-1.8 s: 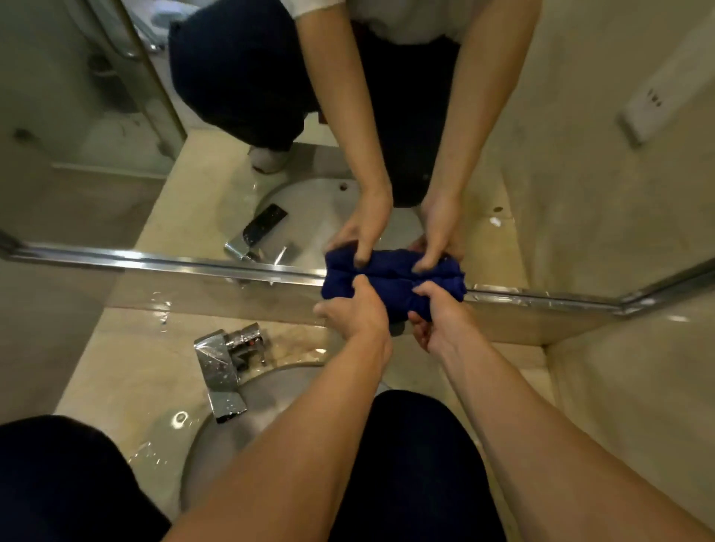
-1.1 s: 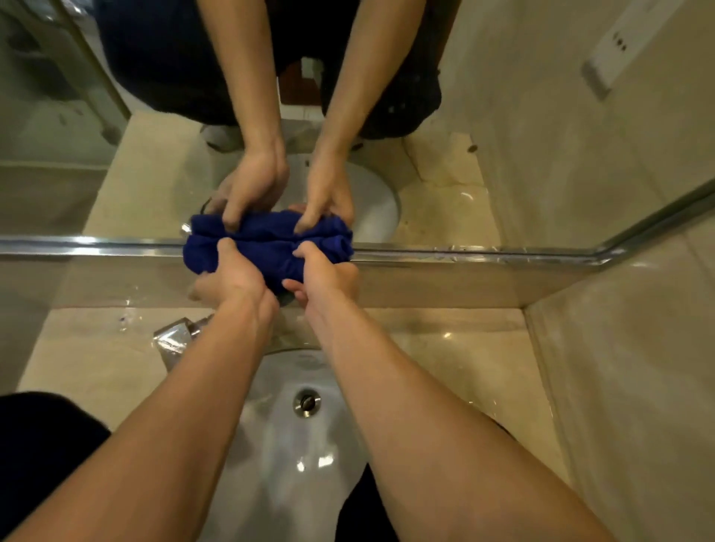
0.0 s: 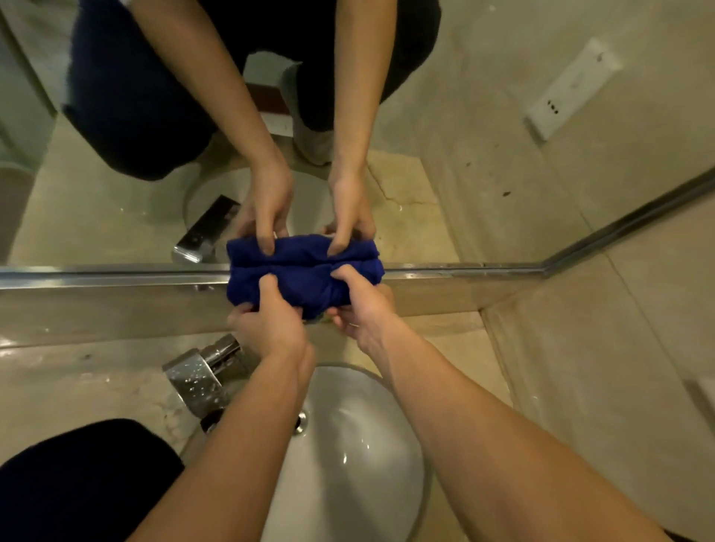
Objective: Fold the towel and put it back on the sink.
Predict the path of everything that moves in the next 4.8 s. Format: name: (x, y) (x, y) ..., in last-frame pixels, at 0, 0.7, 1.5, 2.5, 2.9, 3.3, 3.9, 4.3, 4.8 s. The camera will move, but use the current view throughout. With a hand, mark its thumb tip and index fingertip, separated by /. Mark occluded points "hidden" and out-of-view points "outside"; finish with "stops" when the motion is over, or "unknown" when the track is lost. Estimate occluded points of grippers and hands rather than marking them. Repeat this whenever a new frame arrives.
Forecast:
blue towel: (305, 287) (395, 280) (489, 280) (529, 274) (513, 276) (445, 291) (521, 277) (475, 279) (369, 283)
left hand: (272, 276)/(259, 288) (372, 271)/(360, 264) (476, 275)/(474, 274) (522, 271)/(508, 268) (510, 274)/(498, 275) (441, 293)/(444, 291) (515, 271)/(492, 276) (469, 274)/(460, 275) (351, 274)/(340, 263)
right hand: (326, 273)/(333, 279) (422, 269)/(420, 271) (508, 268)/(506, 269) (558, 261)/(554, 273) (533, 263)/(536, 273) (461, 266)/(463, 270) (538, 267)/(537, 270) (496, 262)/(501, 264) (397, 268)/(394, 270)

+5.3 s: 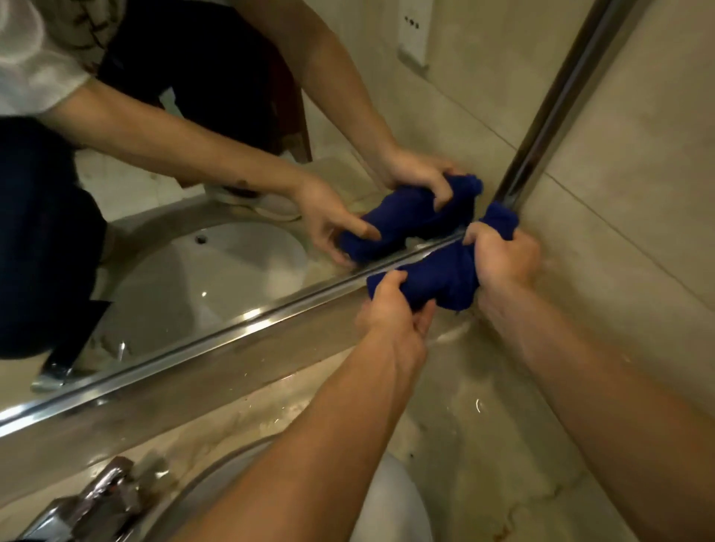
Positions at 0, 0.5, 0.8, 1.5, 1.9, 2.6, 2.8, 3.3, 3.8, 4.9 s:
blue towel: (444, 272) (454, 259) (441, 262) (400, 286) (363, 302) (174, 367) (119, 362) outside (12, 446) outside
left hand: (412, 270)/(404, 277) (430, 249)/(428, 262) (409, 254)/(411, 273) (361, 271)/(362, 286) (324, 290)/(324, 293) (95, 360)/(92, 370) (18, 356)/(18, 360) outside outside outside
right hand: (466, 234)/(475, 237) (468, 214)/(481, 227) (469, 220)/(486, 234) (423, 238)/(449, 244) (392, 252)/(413, 252) (223, 315)/(247, 307) (171, 299)/(208, 289) (42, 258)/(81, 250) (55, 404)/(91, 375) outside

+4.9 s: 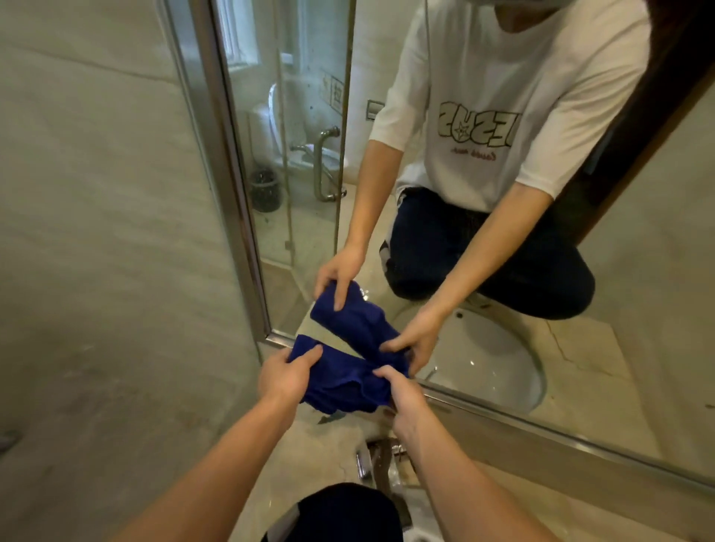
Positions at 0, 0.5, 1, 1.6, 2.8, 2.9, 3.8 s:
blue towel: (343, 380) (478, 444) (511, 492) (549, 478) outside outside outside
left hand: (323, 346)/(318, 355) (432, 398)/(438, 398) (467, 474)/(481, 485) (501, 452)/(509, 433) (601, 532)/(599, 539) (613, 536)/outside outside/(607, 525)
right hand: (369, 372)/(377, 369) (514, 428)/(505, 427) (572, 495)/(596, 465) (608, 504)/(643, 476) outside outside outside

